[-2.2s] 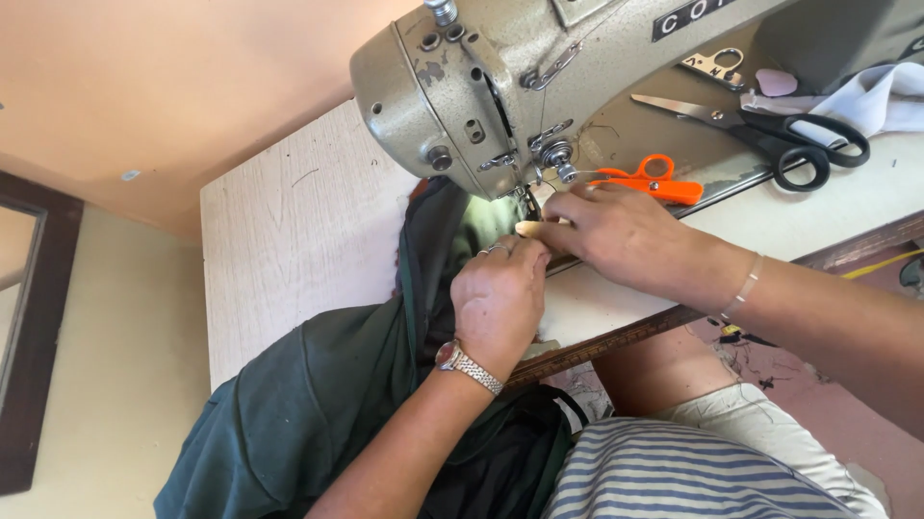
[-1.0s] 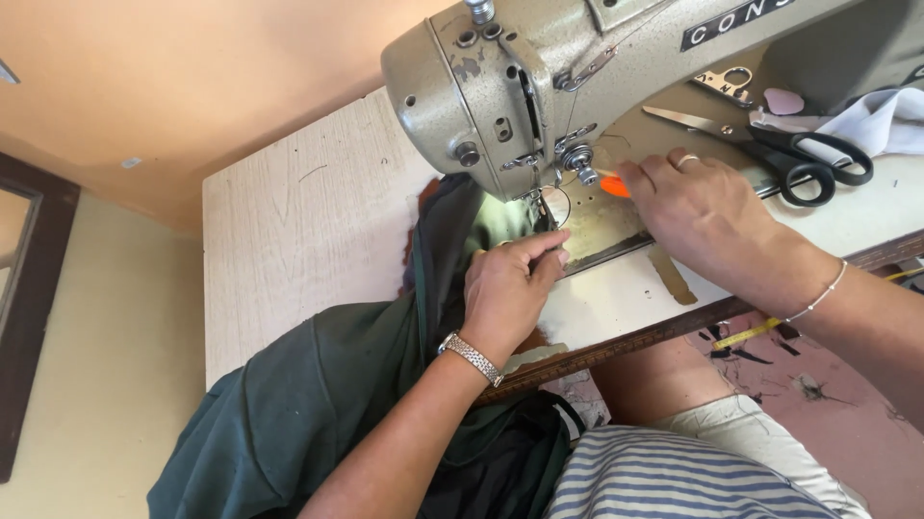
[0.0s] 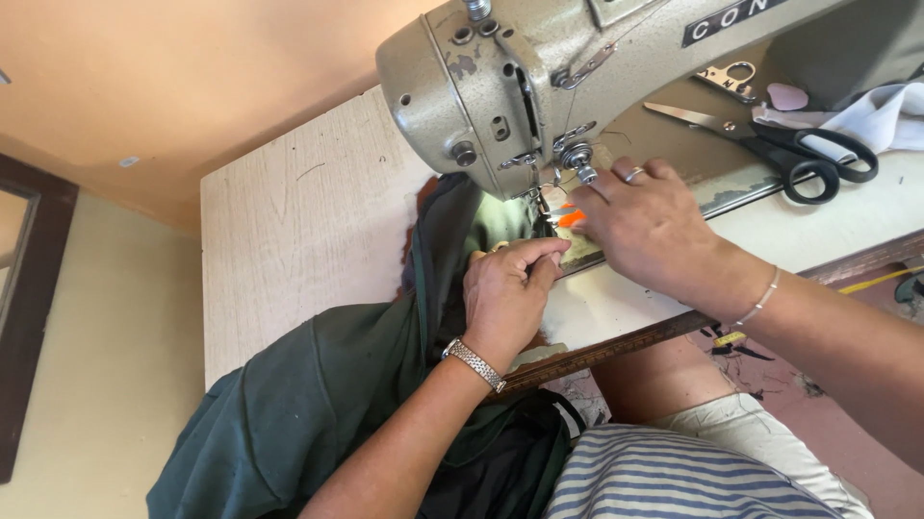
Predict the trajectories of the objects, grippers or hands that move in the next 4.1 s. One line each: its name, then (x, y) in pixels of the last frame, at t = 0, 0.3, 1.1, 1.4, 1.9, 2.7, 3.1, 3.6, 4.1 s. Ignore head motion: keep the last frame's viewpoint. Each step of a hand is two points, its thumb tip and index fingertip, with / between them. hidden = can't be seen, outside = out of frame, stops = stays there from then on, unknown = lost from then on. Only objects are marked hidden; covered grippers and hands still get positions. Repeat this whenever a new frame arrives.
orange thread snips: (575, 219) (586, 216) (636, 173) (669, 159) stops
left hand: (553, 257)/(570, 248) (554, 255)/(570, 248) (548, 262)/(566, 261) (532, 267)/(533, 229) (519, 303)/(512, 231) (519, 285)/(520, 253) (508, 272)/(512, 259) (514, 288)/(519, 264) (506, 268)/(511, 263)
right hand: (573, 221)/(580, 195) (582, 225)/(587, 197) (609, 221)/(602, 182) (548, 246)/(552, 246) (542, 258)/(542, 262) (571, 305)/(568, 298) (549, 254)/(552, 234) (557, 259)/(545, 255) (557, 261)/(553, 257)

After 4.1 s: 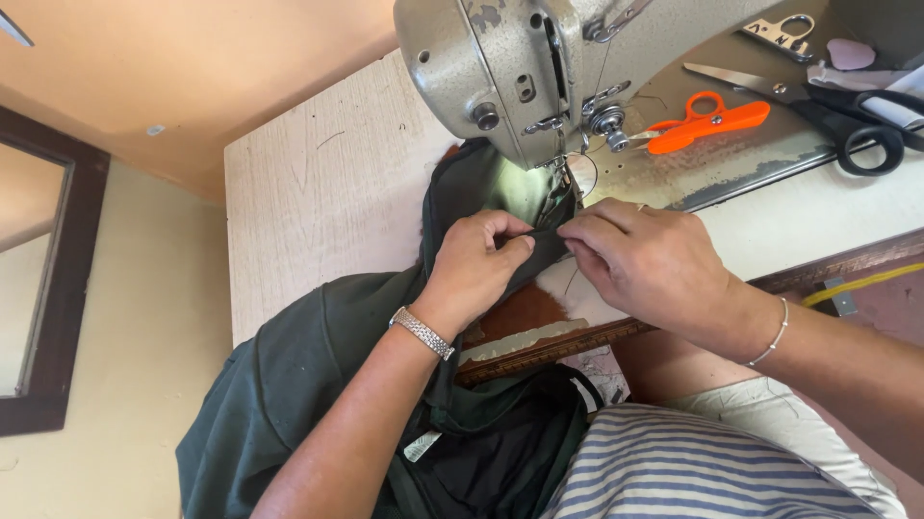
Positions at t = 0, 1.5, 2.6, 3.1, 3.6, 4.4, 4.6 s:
dark green garment: (355, 340) (396, 314) (404, 302) (405, 308) (404, 305) (414, 295) (406, 290)
left hand: (525, 243)/(531, 237) (565, 247)/(576, 237) (556, 228)/(578, 213) (553, 247)/(584, 207) (555, 232)/(589, 211) (573, 210)/(577, 202) (568, 202)/(579, 205)
right hand: (580, 236)/(576, 232) (608, 256)/(608, 236) (598, 258)/(608, 199) (604, 260)/(601, 191) (614, 221)/(601, 183) (613, 196)/(571, 204) (601, 193)/(579, 200)

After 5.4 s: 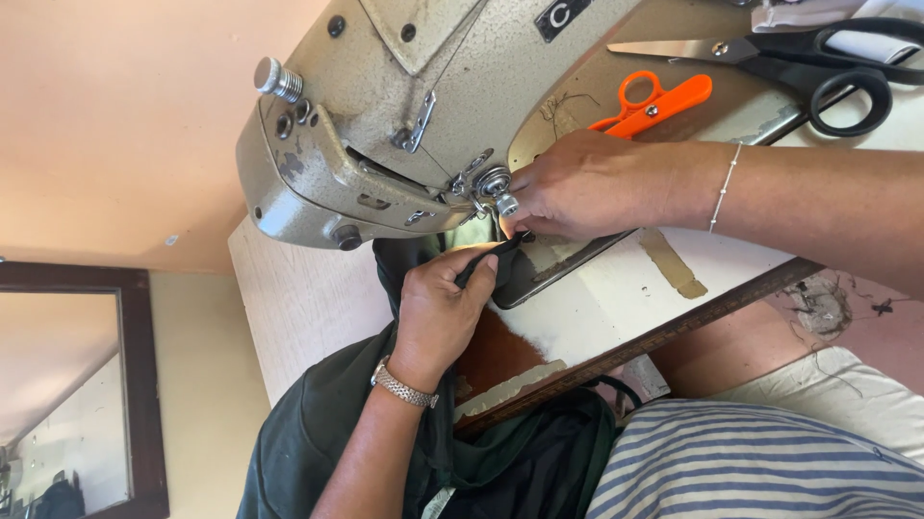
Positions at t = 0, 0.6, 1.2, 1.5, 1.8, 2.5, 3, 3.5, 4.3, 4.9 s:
dark green garment: (346, 383) (348, 385) (346, 385) (350, 383) (351, 385) (340, 395) (348, 395) (350, 387) (346, 419) (350, 406)
left hand: (491, 252)/(504, 248) (495, 253)/(500, 251) (487, 251)/(499, 259) (506, 252)/(500, 267) (510, 255)/(506, 269) (528, 339)/(509, 272) (489, 296)/(505, 273) (480, 284)/(497, 263) (483, 316)/(482, 317) (499, 292)/(456, 270)
right hand: (525, 226)/(525, 229) (532, 220)/(527, 227) (534, 230)/(529, 228) (534, 226)/(530, 226) (531, 228)/(540, 227) (538, 253)/(545, 245) (531, 261)/(511, 261) (532, 247)/(504, 242) (540, 245)/(532, 238) (508, 271)/(523, 268)

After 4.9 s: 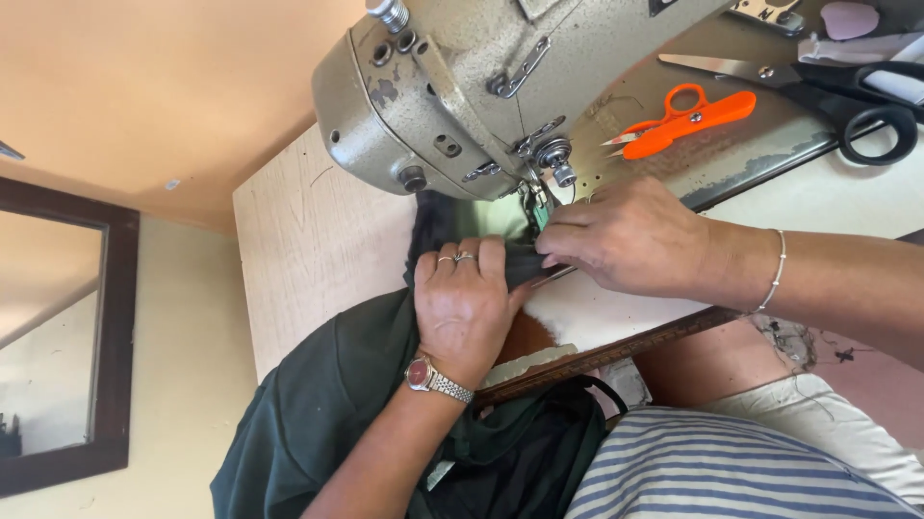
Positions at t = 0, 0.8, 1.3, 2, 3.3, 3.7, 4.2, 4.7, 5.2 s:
dark green garment: (367, 360) (381, 350) (384, 354) (388, 352) (389, 349) (376, 338) (384, 337) (347, 352) (355, 351)
left hand: (525, 271)/(491, 242) (568, 290)/(547, 245) (553, 260)/(554, 243) (566, 271)/(542, 236) (539, 253)/(531, 240) (531, 243)/(530, 235) (553, 253)/(559, 243) (528, 297)/(525, 247) (500, 267)/(515, 235)
right hand: (543, 250)/(557, 249) (574, 267)/(572, 270) (581, 222)/(562, 223) (572, 208)/(558, 217) (559, 211)/(572, 208) (559, 207)/(571, 205) (573, 215)/(589, 213) (570, 250)/(580, 245) (558, 243)/(536, 235)

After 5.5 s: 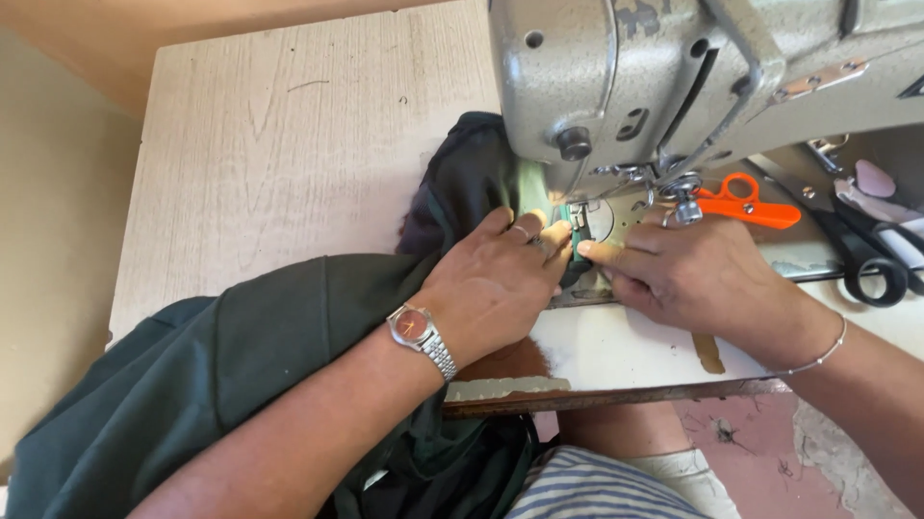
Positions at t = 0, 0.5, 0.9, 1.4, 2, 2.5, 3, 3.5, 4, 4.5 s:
orange thread snips: (741, 208) (741, 208) (741, 208) (741, 208) (741, 208) (741, 208) (696, 197) (647, 258) (694, 246) (783, 229)
dark green garment: (318, 314) (307, 329) (304, 331) (348, 344) (359, 341) (361, 344) (346, 334) (343, 324) (331, 329) (325, 327)
left hand: (555, 285)/(552, 265) (532, 269)/(535, 278) (516, 287)/(500, 260) (602, 338)/(577, 305) (580, 302)/(582, 296) (585, 304)/(577, 264) (572, 278)/(576, 256) (578, 260)/(573, 246) (581, 265)/(573, 250) (573, 266)/(574, 253)
right hand: (612, 260)/(586, 245) (611, 263)/(594, 244) (625, 267)/(629, 268) (627, 270)/(640, 268) (627, 269)/(639, 268) (614, 267)/(619, 256) (772, 201)/(766, 199) (661, 272)/(667, 248) (714, 257)/(720, 222) (633, 253)/(627, 250)

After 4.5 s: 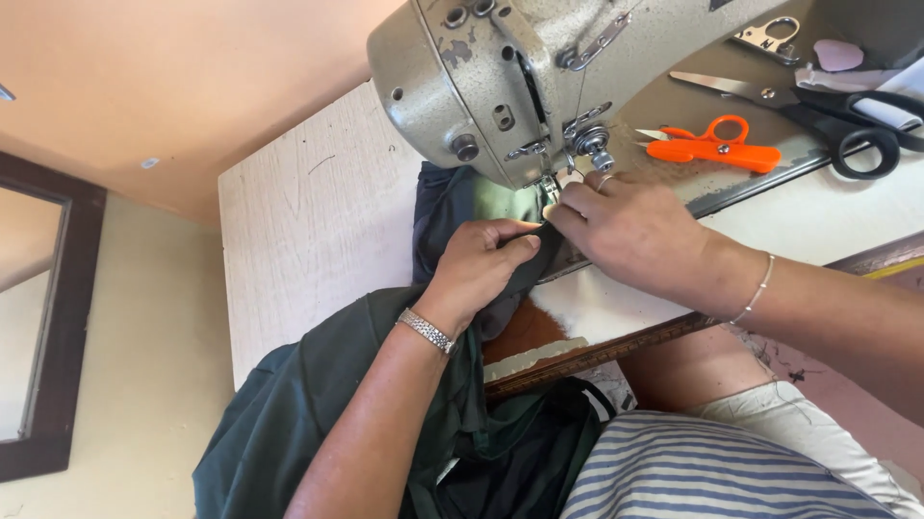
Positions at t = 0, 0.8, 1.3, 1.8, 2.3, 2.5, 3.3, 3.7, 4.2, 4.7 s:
dark green garment: (349, 343) (342, 352) (341, 353) (342, 353) (342, 352) (337, 348) (400, 365) (391, 366) (397, 379) (401, 375)
left hand: (533, 241)/(539, 231) (524, 286)/(541, 234) (524, 290)/(543, 237) (523, 290)/(540, 235) (524, 290)/(538, 237) (521, 289)/(537, 242) (563, 282)/(565, 269) (542, 299)/(557, 264) (548, 314)/(549, 316) (552, 333)/(553, 323)
right hand: (576, 215)/(570, 214) (575, 222)/(594, 208) (559, 252)/(572, 236) (589, 205)/(601, 218) (567, 211)/(566, 214) (549, 289)/(527, 339) (607, 222)/(578, 222) (582, 219)/(577, 227) (571, 230)/(569, 242) (595, 239)/(583, 245)

